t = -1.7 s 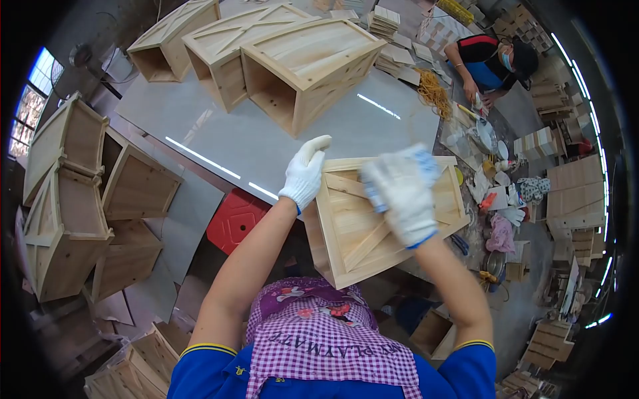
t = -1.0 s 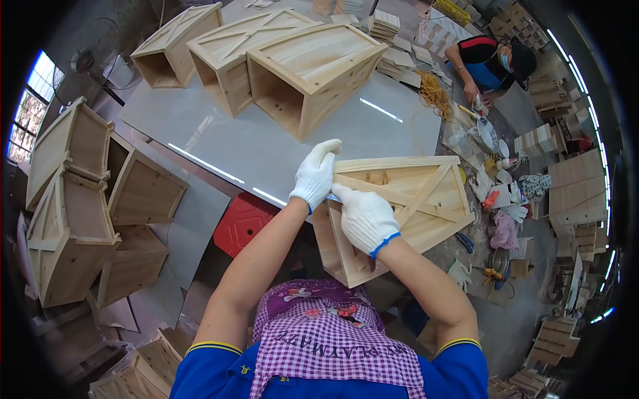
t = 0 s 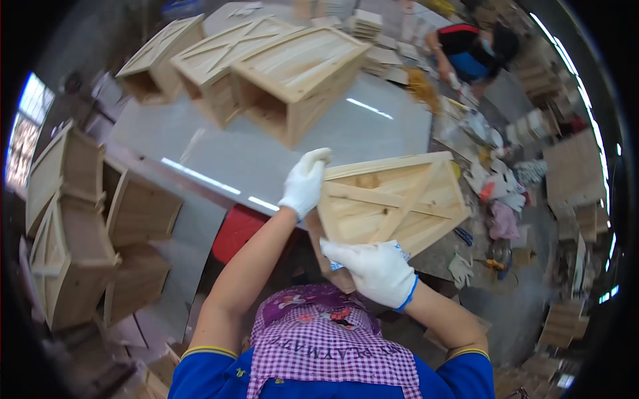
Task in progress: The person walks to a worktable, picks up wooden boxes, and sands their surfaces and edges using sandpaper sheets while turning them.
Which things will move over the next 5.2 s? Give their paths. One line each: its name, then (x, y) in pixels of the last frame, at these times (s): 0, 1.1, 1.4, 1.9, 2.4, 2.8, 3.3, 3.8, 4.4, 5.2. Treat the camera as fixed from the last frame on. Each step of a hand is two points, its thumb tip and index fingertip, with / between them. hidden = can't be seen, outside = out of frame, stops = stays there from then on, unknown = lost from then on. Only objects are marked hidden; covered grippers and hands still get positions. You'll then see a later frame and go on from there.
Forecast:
tapered wooden planter box: (387, 207) (393, 204) (386, 212) (383, 213) (396, 206) (388, 214) (404, 207) (404, 205) (399, 208) (398, 210)
sandpaper sheet with blue print: (364, 255) (395, 248) (423, 198) (397, 195) (356, 214) (375, 159) (460, 139) (471, 175) (476, 208) (486, 203)
left hand: (318, 164)/(325, 153) (311, 157)/(317, 148) (312, 159)/(316, 150) (310, 160)/(315, 151) (308, 162)/(313, 154) (307, 161)/(309, 153) (340, 150)/(333, 132) (385, 171)/(367, 152) (382, 169)/(365, 152) (378, 169)/(365, 157)
right hand: (346, 259)/(332, 243) (365, 256)/(369, 238) (408, 203)/(404, 179) (362, 215)/(349, 200) (342, 211)/(327, 194) (360, 191)/(343, 178) (447, 159)/(440, 148) (464, 179)/(454, 172) (469, 222)/(464, 211) (481, 204)/(479, 193)

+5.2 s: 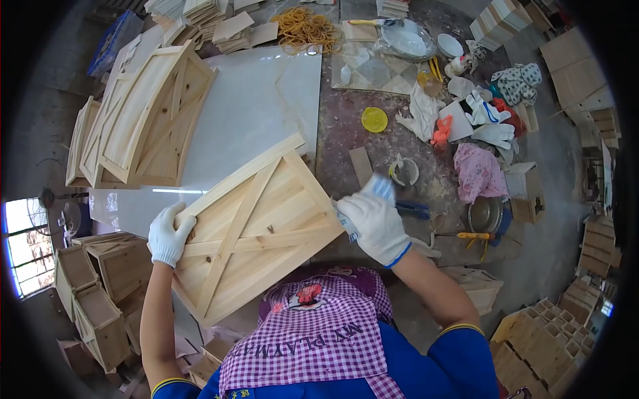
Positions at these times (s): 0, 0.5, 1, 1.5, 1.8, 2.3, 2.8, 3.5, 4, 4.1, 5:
tapered wooden planter box: (245, 237) (245, 237) (252, 235) (251, 233) (251, 235) (251, 232) (251, 232) (249, 230) (237, 233) (239, 236) (186, 239)
sandpaper sheet with blue print: (367, 202) (375, 221) (355, 195) (330, 162) (311, 137) (309, 149) (322, 131) (334, 152) (341, 154) (337, 156) (313, 143)
left hand: (189, 217)/(181, 205) (189, 219)/(180, 205) (188, 217)/(179, 204) (187, 223)/(179, 208) (191, 225)/(181, 209) (189, 224)/(181, 207) (190, 222)/(179, 205) (189, 222)/(178, 205) (183, 218)/(170, 202) (175, 216)/(160, 202) (150, 291)/(148, 276)
right hand: (357, 208)/(340, 195) (379, 224)/(367, 218) (342, 219)/(329, 201) (345, 188)/(333, 172) (317, 150)/(296, 143) (326, 158)/(304, 150) (325, 162)/(303, 153) (341, 147)/(338, 145) (344, 152)/(336, 148) (342, 157)/(335, 150) (305, 153)/(306, 145)

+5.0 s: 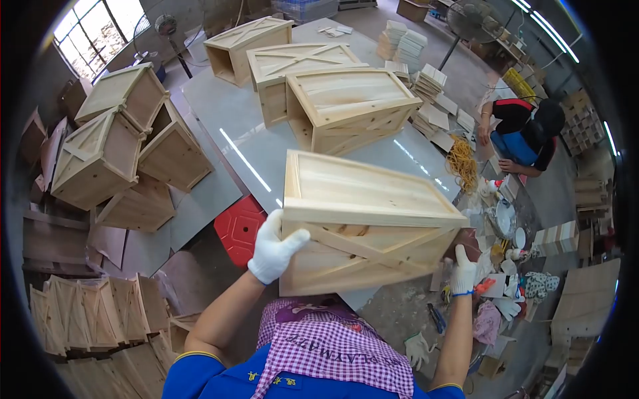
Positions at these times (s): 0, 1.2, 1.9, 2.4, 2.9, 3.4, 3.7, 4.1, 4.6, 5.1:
tapered wooden planter box: (359, 224) (354, 230) (349, 228) (355, 225) (351, 232) (347, 237) (345, 230) (351, 233) (348, 226) (321, 230)
sandpaper sheet with blue print: (464, 244) (435, 256) (430, 257) (407, 259) (406, 266) (356, 283) (325, 289) (304, 208) (270, 238) (337, 236)
left hand: (305, 229)/(300, 213) (295, 300)/(301, 284) (293, 296)/(297, 282) (309, 297)/(313, 282) (313, 296)/(318, 278) (317, 295)/(319, 280) (319, 295)/(319, 278) (316, 295)/(317, 280) (309, 292)/(314, 277) (268, 294)/(275, 270)
right hand: (459, 246)/(457, 241) (417, 260)/(427, 249) (418, 263)/(429, 250) (388, 267)/(390, 250) (386, 268)/(393, 250) (335, 287)/(338, 273) (298, 306)/(287, 286) (291, 212)/(286, 199) (264, 277)/(250, 258) (329, 252)/(323, 234)

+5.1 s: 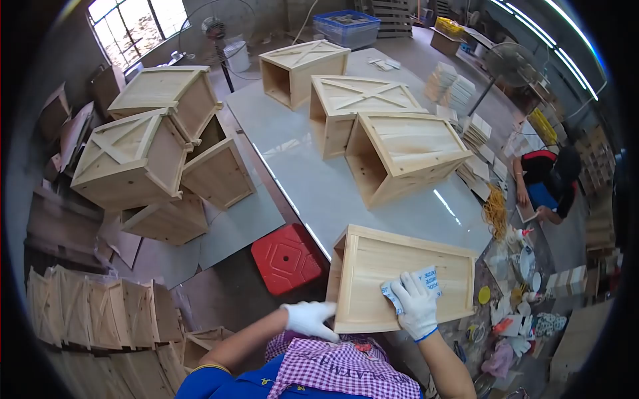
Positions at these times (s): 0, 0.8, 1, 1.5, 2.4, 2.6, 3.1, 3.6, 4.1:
tapered wooden planter box: (394, 279) (412, 277) (409, 277) (403, 283) (412, 279) (419, 284) (416, 279) (413, 276) (401, 276)
sandpaper sheet with blue print: (411, 286) (432, 240) (479, 259) (419, 240) (464, 254) (415, 237) (447, 250) (456, 261) (446, 255)
left hand: (335, 336)/(338, 312) (357, 251)/(339, 236) (356, 251)/(338, 236) (354, 253)/(337, 237) (360, 252)/(338, 234) stops
right hand: (401, 300)/(399, 284) (418, 260)/(407, 246) (467, 269)/(459, 258) (405, 257)/(393, 242) (451, 263)/(445, 249) (402, 254)/(391, 246) (437, 260)/(428, 248) (450, 269)/(446, 257) (444, 257)/(446, 248)

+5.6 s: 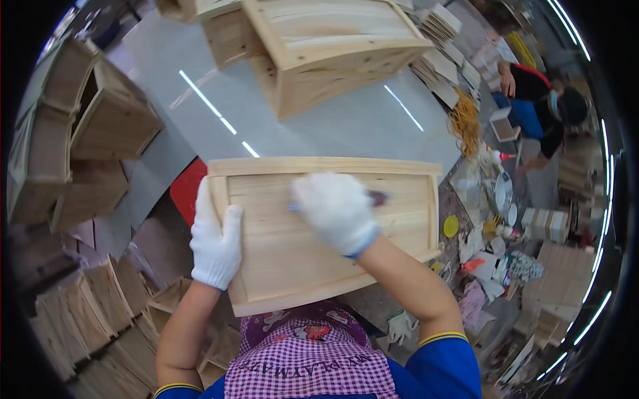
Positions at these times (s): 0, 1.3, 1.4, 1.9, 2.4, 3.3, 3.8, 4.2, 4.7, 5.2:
tapered wooden planter box: (315, 234) (330, 221) (365, 236) (465, 278) (465, 278) (373, 235) (376, 237) (368, 237) stops
sandpaper sheet with blue print: (344, 201) (437, 211) (434, 216) (421, 293) (424, 296) (424, 202) (467, 232) (446, 257) (452, 210) (431, 194)
left hand: (234, 206)/(208, 177) (224, 205)/(198, 175) (245, 225)/(213, 186) (412, 292)/(419, 264) (405, 290)/(414, 285) (357, 184)/(354, 153) (363, 180)/(357, 153) (367, 176)/(357, 150) stops
right hand: (306, 197)/(307, 193) (421, 176)/(420, 174) (428, 203)/(427, 194) (435, 288)/(443, 258) (429, 314)/(435, 272) (399, 214)/(397, 196) (449, 240)/(449, 217) (431, 266)/(426, 245) (433, 216)/(429, 196) (414, 218)/(409, 200)

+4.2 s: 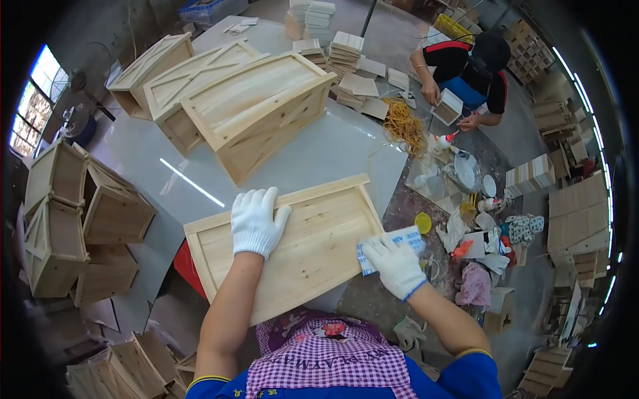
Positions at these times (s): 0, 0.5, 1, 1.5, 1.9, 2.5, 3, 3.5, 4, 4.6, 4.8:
tapered wooden planter box: (290, 247) (293, 246) (292, 245) (293, 242) (294, 239) (302, 239) (308, 240) (315, 238) (320, 238) (319, 240) (315, 243)
sandpaper sheet with blue print: (391, 248) (380, 206) (349, 201) (354, 186) (355, 184) (409, 195) (416, 220) (411, 235) (424, 244) (393, 254) (403, 239)
right hand: (379, 261)/(367, 244) (364, 218)/(353, 203) (344, 226)/(331, 212) (350, 206)/(338, 198) (353, 205)/(340, 197) (402, 203)/(392, 191) (403, 226)/(393, 209) (412, 241)/(405, 234) (428, 245)/(428, 230) (401, 250)/(401, 231) (402, 241)/(402, 231)

